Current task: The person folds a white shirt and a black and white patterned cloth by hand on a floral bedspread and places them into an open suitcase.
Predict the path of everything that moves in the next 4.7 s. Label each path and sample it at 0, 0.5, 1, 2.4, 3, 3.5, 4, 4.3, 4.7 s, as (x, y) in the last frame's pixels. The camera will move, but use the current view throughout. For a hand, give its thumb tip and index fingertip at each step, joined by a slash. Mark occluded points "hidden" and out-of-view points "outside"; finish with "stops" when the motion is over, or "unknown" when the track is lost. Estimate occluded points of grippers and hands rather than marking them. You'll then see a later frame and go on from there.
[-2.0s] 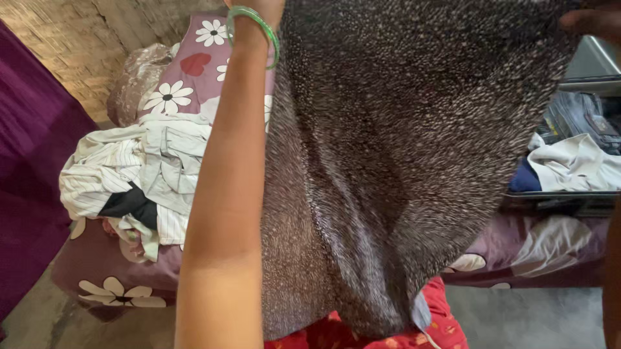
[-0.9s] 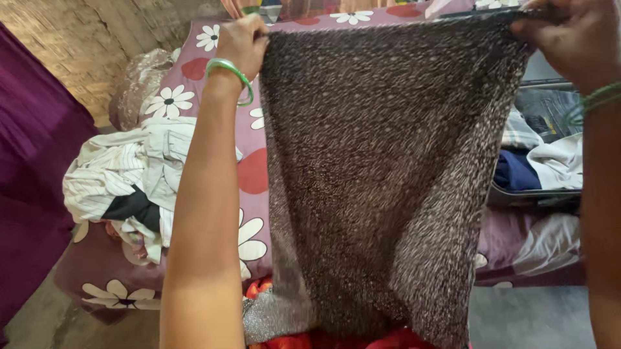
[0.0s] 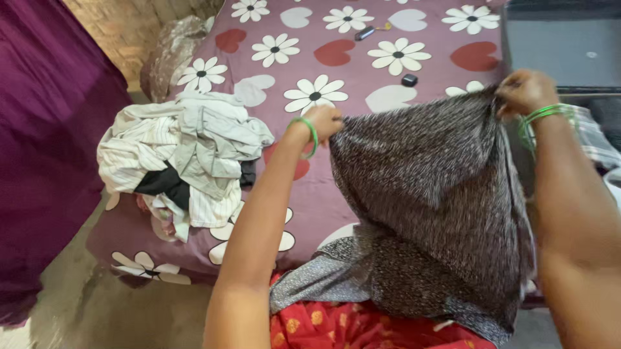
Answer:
black and white patterned cloth: (432, 213) (343, 155) (344, 203) (336, 196) (331, 193) (333, 195) (338, 204) (343, 208) (342, 210)
left hand: (339, 126)/(338, 129) (283, 134)/(263, 108) (301, 265)/(295, 264) (348, 251)/(365, 227) (372, 244)/(365, 238) (399, 237)/(392, 227) (381, 247)/(382, 241) (340, 252)/(344, 246) (341, 268)/(347, 262)
right hand: (500, 93)/(504, 92) (365, 64)/(377, 37) (330, 281)/(329, 253) (401, 224)/(401, 207) (408, 210)/(404, 210) (415, 225)/(407, 224) (417, 241)/(416, 228) (379, 290)/(385, 273) (373, 286)/(375, 282)

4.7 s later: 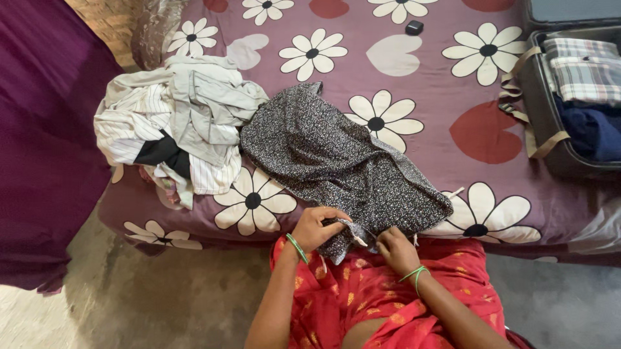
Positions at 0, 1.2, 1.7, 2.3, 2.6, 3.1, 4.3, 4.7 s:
black and white patterned cloth: (342, 170) (344, 163) (472, 157) (442, 178) (421, 175) (374, 166) (370, 139) (366, 140)
left hand: (341, 226)/(347, 220) (387, 204)/(382, 192) (291, 192)/(291, 187) (244, 163)/(235, 156) (219, 131)/(212, 121) (243, 126)/(241, 129) (301, 108)/(292, 97) (274, 105)/(267, 97)
right hand: (377, 243)/(379, 239) (434, 163)/(416, 150) (548, 35)/(543, 17) (544, 57)/(539, 44) (563, 72)/(558, 59) (503, 84)/(500, 82) (404, 92)/(405, 81) (459, 84)/(470, 73)

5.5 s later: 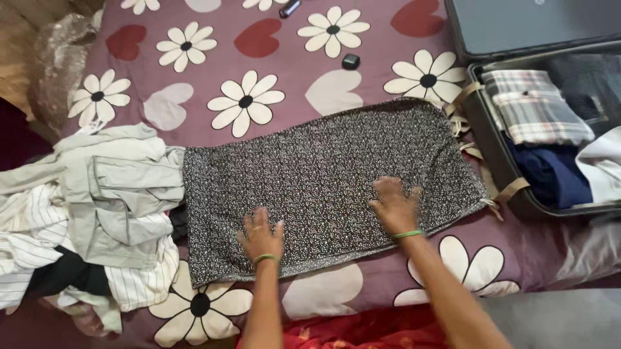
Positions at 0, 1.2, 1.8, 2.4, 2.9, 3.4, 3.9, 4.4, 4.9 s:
black and white patterned cloth: (330, 189) (329, 185) (338, 184) (324, 194) (345, 214) (340, 210) (334, 199) (341, 201) (325, 198)
left hand: (280, 223)/(262, 207) (329, 265)/(317, 242) (218, 281)/(214, 260) (192, 283)/(193, 273) (182, 308)/(188, 299) (176, 290)/(178, 281) (181, 248)/(182, 242) (268, 248)/(268, 238) (297, 242)/(290, 224)
right hand: (373, 204)/(378, 180) (344, 254)/(340, 234) (458, 221)/(457, 201) (476, 204)/(466, 197) (514, 243)/(505, 237) (507, 217)/(499, 214) (480, 187)/(473, 184) (400, 214)/(399, 196) (354, 230)/(359, 206)

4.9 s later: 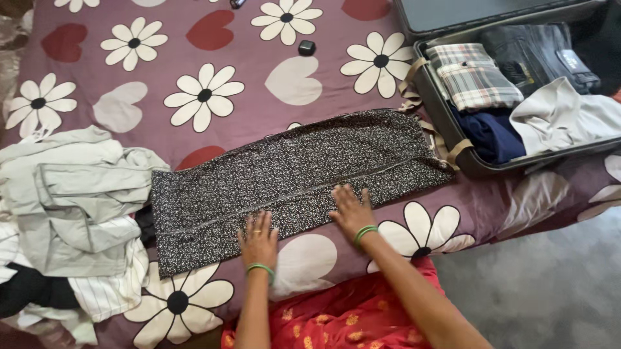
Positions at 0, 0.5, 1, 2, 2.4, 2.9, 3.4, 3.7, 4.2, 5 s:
black and white patterned cloth: (301, 184) (301, 181) (304, 181) (314, 188) (319, 199) (317, 198) (308, 203) (302, 207) (300, 197) (310, 203)
left hand: (277, 228)/(268, 211) (215, 235)/(200, 222) (198, 244)/(176, 235) (213, 259)/(218, 251) (221, 280)/(224, 260) (305, 239)/(293, 218) (205, 244)/(185, 231) (199, 246)/(177, 236) (189, 193)/(188, 178) (192, 203)/(192, 194)
right hand: (331, 212)/(334, 189) (418, 176)/(429, 157) (426, 178)/(439, 159) (438, 198)/(433, 197) (448, 209)/(440, 201) (328, 231)/(326, 208) (422, 180)/(430, 160) (419, 176)/(428, 153) (404, 123)/(396, 120) (396, 127)/(391, 125)

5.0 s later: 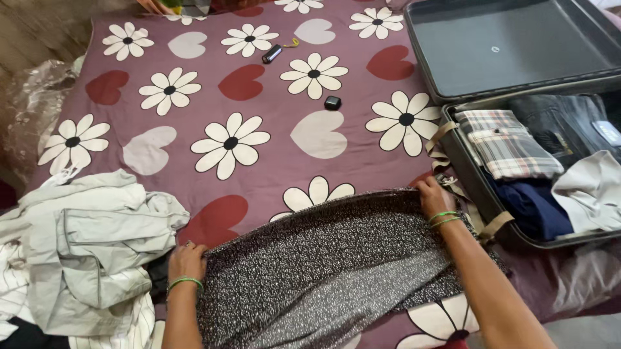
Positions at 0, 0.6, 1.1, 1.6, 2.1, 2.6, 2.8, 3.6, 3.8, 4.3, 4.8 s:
black and white patterned cloth: (330, 267) (324, 299) (330, 295) (327, 294) (341, 301) (358, 276) (361, 272) (334, 265) (331, 265) (332, 263) (321, 268)
left hand: (204, 259)/(205, 248) outside/(183, 337) (310, 284)/(300, 261) (220, 294)/(200, 277) (205, 336)/(194, 316) outside outside (162, 310)/(160, 310) (161, 308)/(159, 306) (239, 300)/(229, 281) (270, 294)/(260, 273)
right hand: (424, 190)/(419, 188) (456, 259)/(445, 247) (317, 279)/(314, 255) (431, 233)/(440, 210) (444, 246)/(442, 226) (489, 274)/(478, 265) (486, 265)/(479, 260) (457, 218)/(457, 219) (456, 215)/(454, 214) (409, 240)/(410, 230) (351, 269)/(353, 244)

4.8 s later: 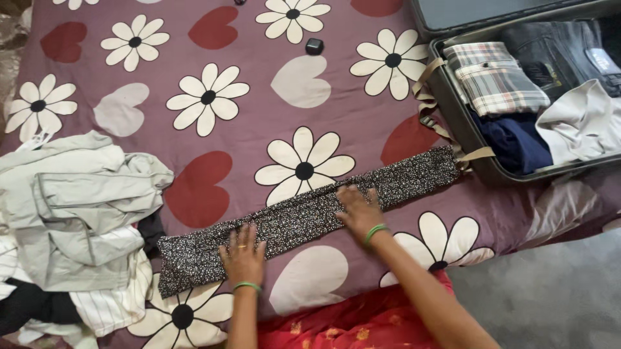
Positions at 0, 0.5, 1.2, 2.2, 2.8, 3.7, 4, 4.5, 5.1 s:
black and white patterned cloth: (310, 215) (312, 218) (310, 221) (305, 221) (297, 222) (286, 226) (286, 223) (278, 228) (280, 226)
left hand: (263, 243)/(251, 224) (194, 253)/(176, 241) (196, 256)/(176, 244) (382, 221)/(371, 200) stops
right hand: (339, 214)/(340, 190) (424, 174)/(432, 155) (423, 175)/(432, 155) (424, 172)/(432, 153) (445, 171)/(454, 152) (427, 168)/(430, 156) (421, 170)/(430, 163) (401, 181)/(401, 174) (399, 174)/(408, 164)

